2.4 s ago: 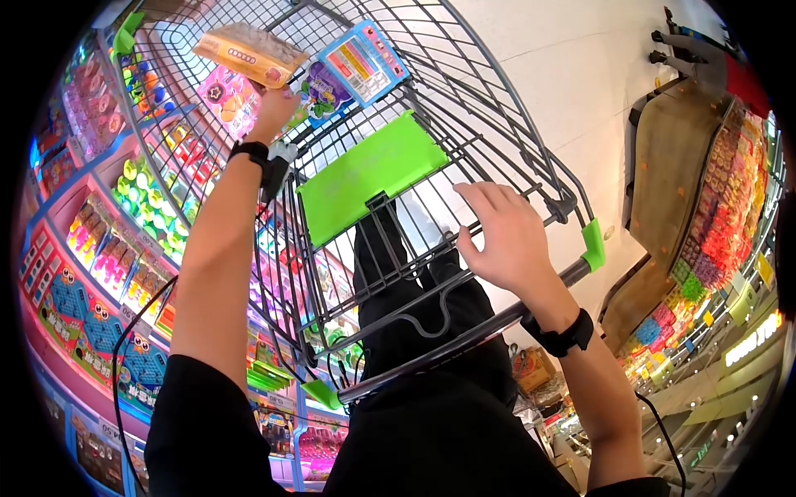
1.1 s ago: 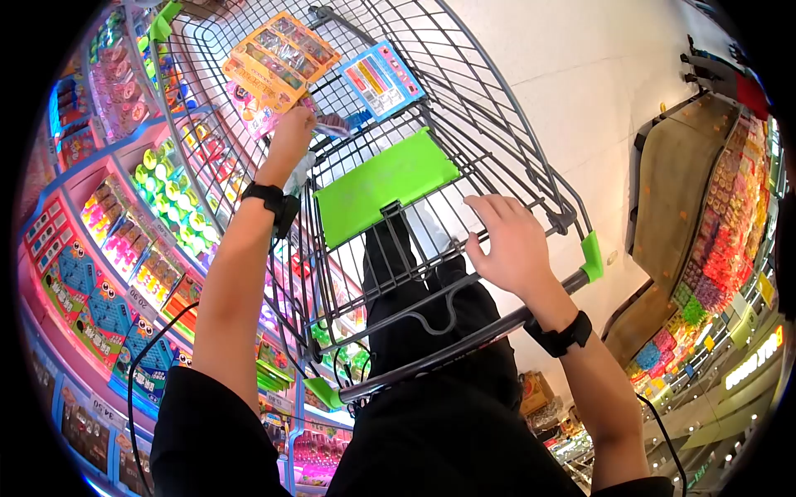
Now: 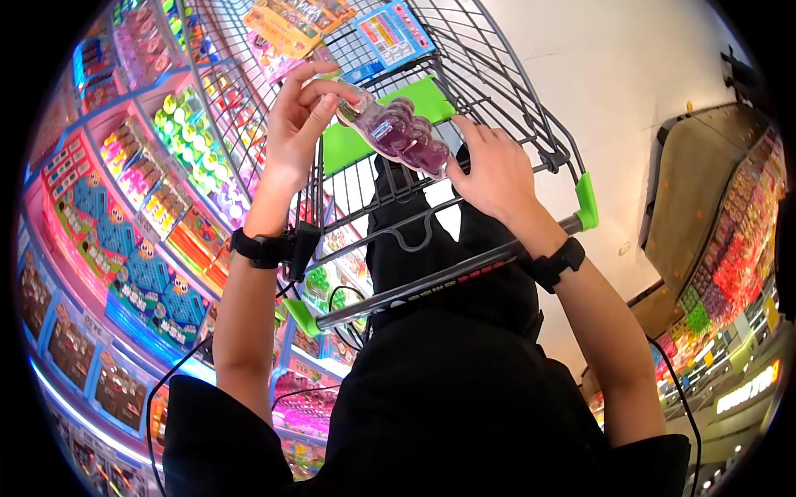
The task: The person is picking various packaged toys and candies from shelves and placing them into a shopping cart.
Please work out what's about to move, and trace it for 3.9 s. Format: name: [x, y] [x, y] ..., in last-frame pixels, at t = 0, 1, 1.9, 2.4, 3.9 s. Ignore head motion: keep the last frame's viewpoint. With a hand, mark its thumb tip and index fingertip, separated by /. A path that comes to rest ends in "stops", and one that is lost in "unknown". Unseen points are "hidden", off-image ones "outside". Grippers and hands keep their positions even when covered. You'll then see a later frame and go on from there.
purple grape-shaped jelly pack: [396, 132] [428, 398] [465, 395] [484, 403] [451, 423]
left hand: [333, 97]/[335, 66] [391, 427]/[356, 411] [462, 402]/[458, 396] [492, 403]/[487, 398] [466, 427]/[462, 423]
right hand: [451, 159]/[461, 124] [445, 391]/[416, 363] [459, 395]/[464, 386] [476, 406]/[481, 398] [439, 424]/[447, 419]

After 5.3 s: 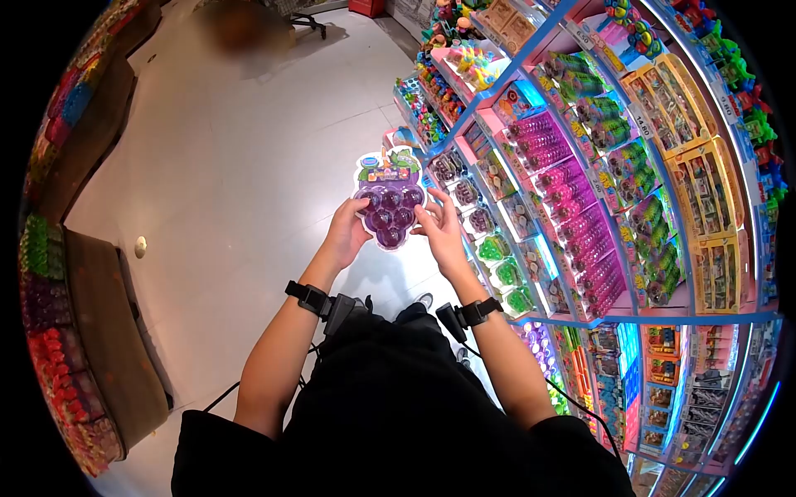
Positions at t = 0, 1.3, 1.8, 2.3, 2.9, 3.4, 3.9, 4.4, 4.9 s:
purple grape-shaped jelly pack: [389, 196] [404, 222] [436, 223] [457, 229] [452, 241] [462, 211] [467, 216] [462, 197] [460, 198]
left hand: [365, 199]/[378, 193] [391, 219]/[385, 211] [428, 219]/[424, 214] [453, 225]/[450, 222] [449, 235]/[447, 232] [449, 215]/[446, 209] [453, 211]/[450, 206] [450, 183]/[437, 169] [454, 175]/[443, 160]
right hand: [416, 210]/[427, 191] [423, 233]/[440, 215] [454, 215]/[456, 213] [467, 221]/[465, 222] [463, 237]/[461, 239] [470, 209]/[470, 210] [475, 216]/[475, 218] [471, 199]/[472, 199] [468, 196]/[469, 197]

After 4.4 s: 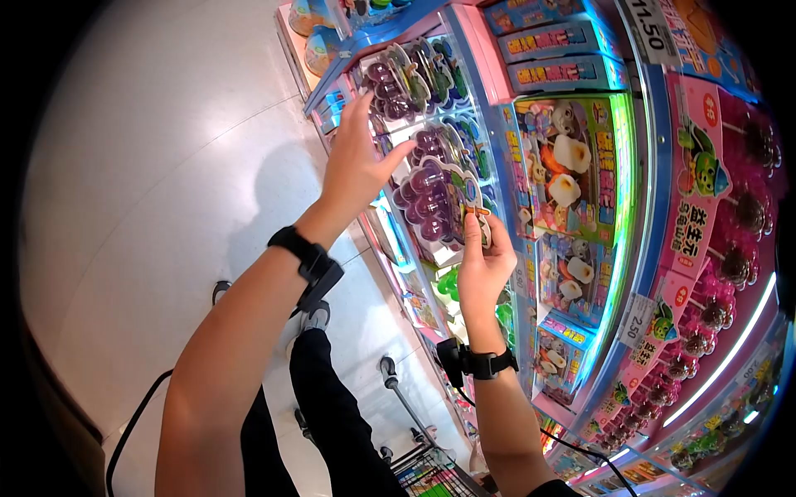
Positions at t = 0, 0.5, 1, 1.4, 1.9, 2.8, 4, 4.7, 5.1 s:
purple grape-shaped jelly pack: [440, 201] [431, 196] [433, 200] [431, 198] [436, 188] [425, 169] [425, 164] [428, 167] [418, 164]
left hand: [408, 143]/[372, 94] [423, 115]/[400, 67] [434, 112]/[395, 70] [433, 106]/[393, 65] [380, 169]/[371, 150] [421, 216]/[402, 170] [426, 208]/[398, 166] [432, 226]/[402, 175] [424, 215]/[394, 169]
right hand: [471, 218]/[470, 211] [460, 202]/[459, 200] [456, 204]/[454, 203] [457, 202]/[454, 201] [470, 201]/[471, 198] [458, 182]/[459, 178] [447, 174]/[451, 173] [459, 179]/[467, 178] [443, 175]/[446, 169]

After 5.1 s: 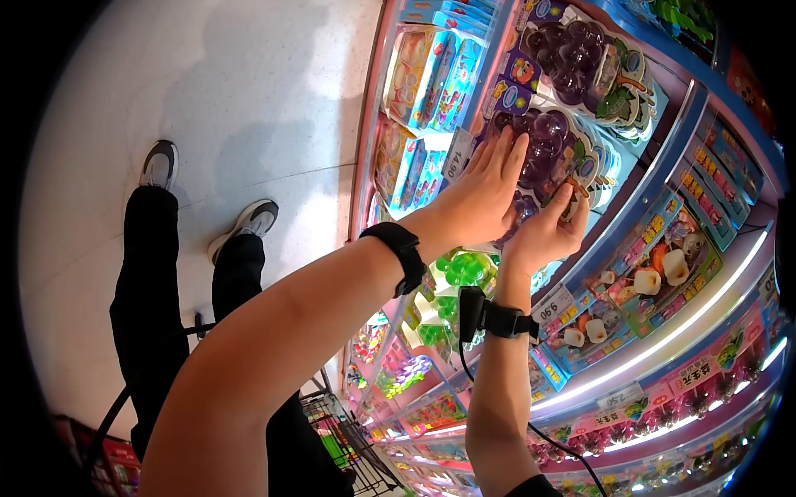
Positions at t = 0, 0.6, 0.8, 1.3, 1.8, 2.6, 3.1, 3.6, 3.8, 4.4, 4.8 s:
purple grape-shaped jelly pack: [547, 152] [543, 152] [548, 149] [552, 166] [551, 174] [545, 177] [540, 151] [529, 142] [523, 148] [535, 152] [536, 147]
left hand: [510, 203]/[518, 136] [508, 205]/[515, 135] [511, 202]/[519, 133] [518, 223]/[532, 152] [503, 200]/[527, 150] [504, 189]/[514, 137] [497, 180]/[508, 126] [491, 181]/[516, 130] [508, 187]/[550, 149] [492, 178]/[545, 146] [477, 176]/[523, 143]
right hand: [570, 188]/[569, 180] [565, 183]/[567, 180] [569, 181]/[569, 178] [574, 205]/[574, 199] [568, 220]/[574, 213] [570, 221]/[570, 213] [565, 192]/[562, 185] [546, 190]/[552, 181] [542, 188]/[546, 182] [547, 199]/[557, 197] [560, 198]/[561, 198]

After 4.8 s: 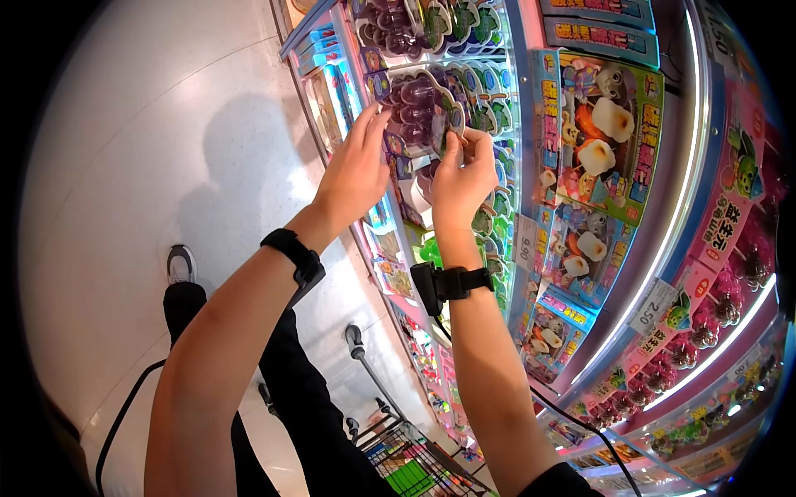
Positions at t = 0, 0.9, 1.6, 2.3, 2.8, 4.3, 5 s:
green grape-shaped jelly pack: [432, 252] [432, 252] [432, 252] [432, 252] [432, 252] [459, 260] [449, 249]
left hand: [373, 161]/[390, 113] [316, 266]/[317, 206] [284, 307]/[283, 260] [326, 310]/[330, 277] [325, 309]/[326, 278] [444, 304]/[451, 262] [438, 297]/[446, 260]
right hand: [456, 136]/[458, 135] [459, 140]/[491, 119] [467, 246]/[490, 238] [484, 210]/[482, 202] [482, 208]/[480, 202] [473, 291]/[485, 288] [470, 274]/[478, 268]

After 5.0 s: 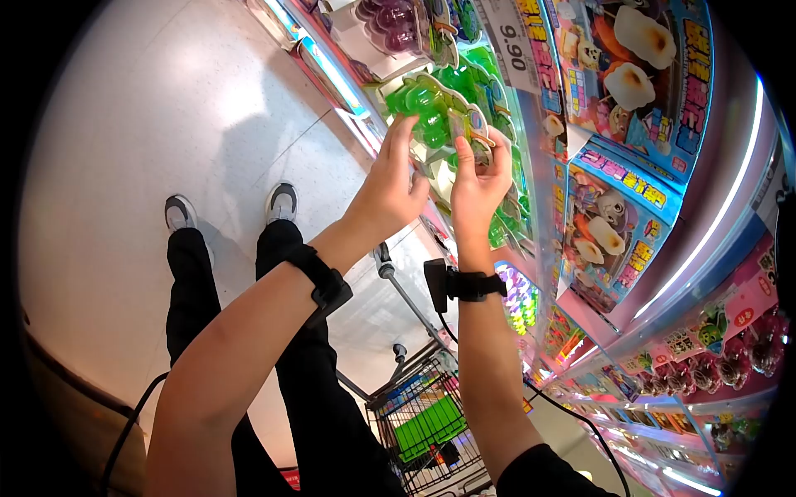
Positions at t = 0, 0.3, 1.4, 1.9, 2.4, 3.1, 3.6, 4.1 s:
left hand: [416, 176]/[415, 117] [415, 173]/[418, 117] [358, 208]/[359, 158] [293, 247]/[294, 197] unknown
right hand: [463, 137]/[478, 129] [462, 138]/[468, 131] [481, 151]/[487, 145] [459, 204]/[478, 187] unknown

